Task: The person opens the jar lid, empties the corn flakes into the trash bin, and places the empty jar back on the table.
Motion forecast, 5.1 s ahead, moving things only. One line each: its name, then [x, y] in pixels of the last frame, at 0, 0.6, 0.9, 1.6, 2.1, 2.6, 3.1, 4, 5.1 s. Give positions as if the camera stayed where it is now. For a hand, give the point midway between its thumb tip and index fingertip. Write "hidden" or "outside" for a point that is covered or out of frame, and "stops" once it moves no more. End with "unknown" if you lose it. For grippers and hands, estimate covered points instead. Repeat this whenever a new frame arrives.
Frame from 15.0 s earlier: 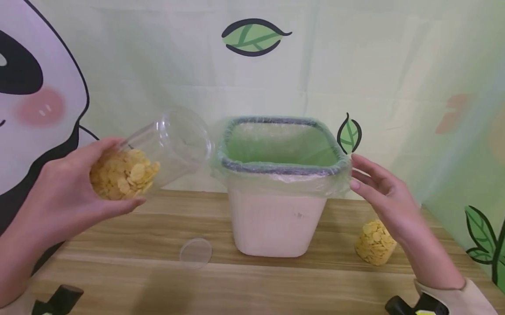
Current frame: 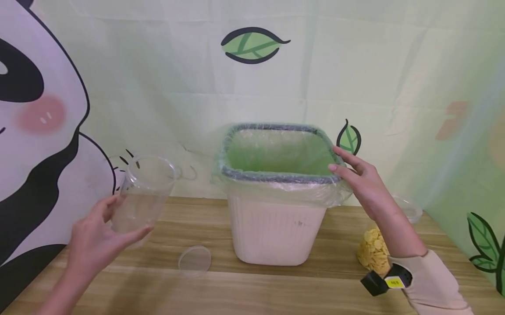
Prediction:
clear plastic jar: [143, 199] [148, 213] [148, 220] [149, 227] [155, 233] [155, 234] [155, 236] [149, 239] [150, 239]
left hand: [143, 209] [149, 219] [149, 224] [154, 230] [160, 234] [160, 235] [161, 237] [158, 241] [154, 239]

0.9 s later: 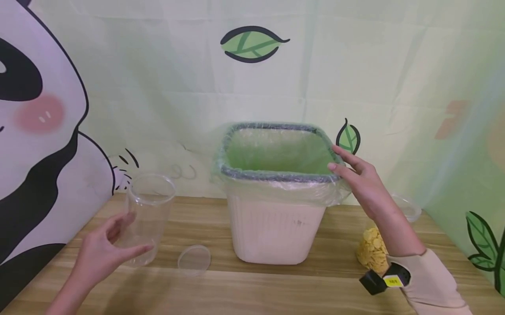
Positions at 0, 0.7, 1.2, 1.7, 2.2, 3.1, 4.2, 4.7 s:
clear plastic jar: [147, 219] [148, 226] [154, 232] [154, 234] [155, 235] [148, 238] stops
left hand: [149, 223] [153, 230] [159, 233] [159, 235] [161, 236] [157, 241] [153, 238] [145, 237]

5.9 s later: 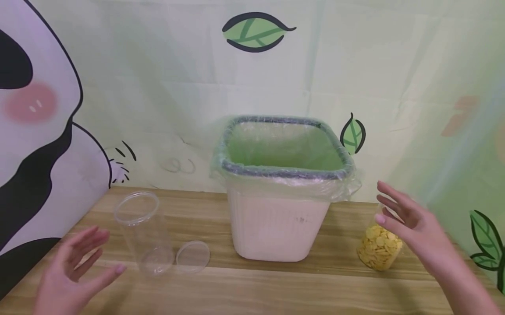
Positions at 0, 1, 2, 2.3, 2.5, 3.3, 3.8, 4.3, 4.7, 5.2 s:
clear plastic jar: [387, 234] [387, 234] [387, 234] [387, 234] [387, 234] [387, 234] [393, 232] [393, 234] [391, 238] [397, 241]
clear round jar lid: [410, 205] [410, 205] [410, 205] [410, 205] [410, 205] [406, 204] [406, 204] [403, 207] [406, 210] [420, 213]
left hand: [120, 240] [192, 248] [276, 250] [298, 253] [315, 256] [347, 240] [354, 234] [363, 236] [361, 236] [363, 241]
right hand: [366, 196] [392, 213] [402, 215] [400, 212] [399, 208] [390, 196] [387, 195] [384, 197] [387, 200] [400, 201]

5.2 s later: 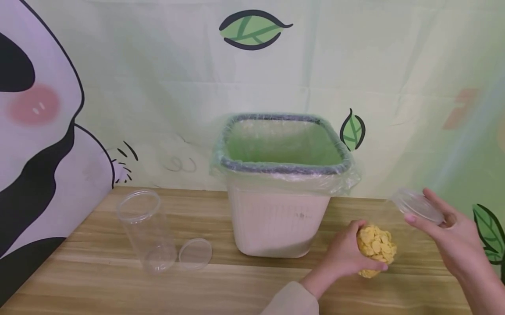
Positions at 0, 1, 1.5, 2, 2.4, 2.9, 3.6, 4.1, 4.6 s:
clear plastic jar: [394, 234] [399, 234] [393, 233] [396, 234] [398, 234] [404, 240] [410, 239] [399, 234] [400, 235]
clear round jar lid: [418, 207] [433, 217] [428, 217] [433, 220] [438, 222] [446, 227] [448, 224] [437, 219] [437, 218]
left hand: [364, 237] [365, 239] [359, 236] [361, 239] [362, 239] [367, 247] [371, 246] [361, 241] [363, 243]
right hand: [400, 196] [414, 207] [412, 209] unknown

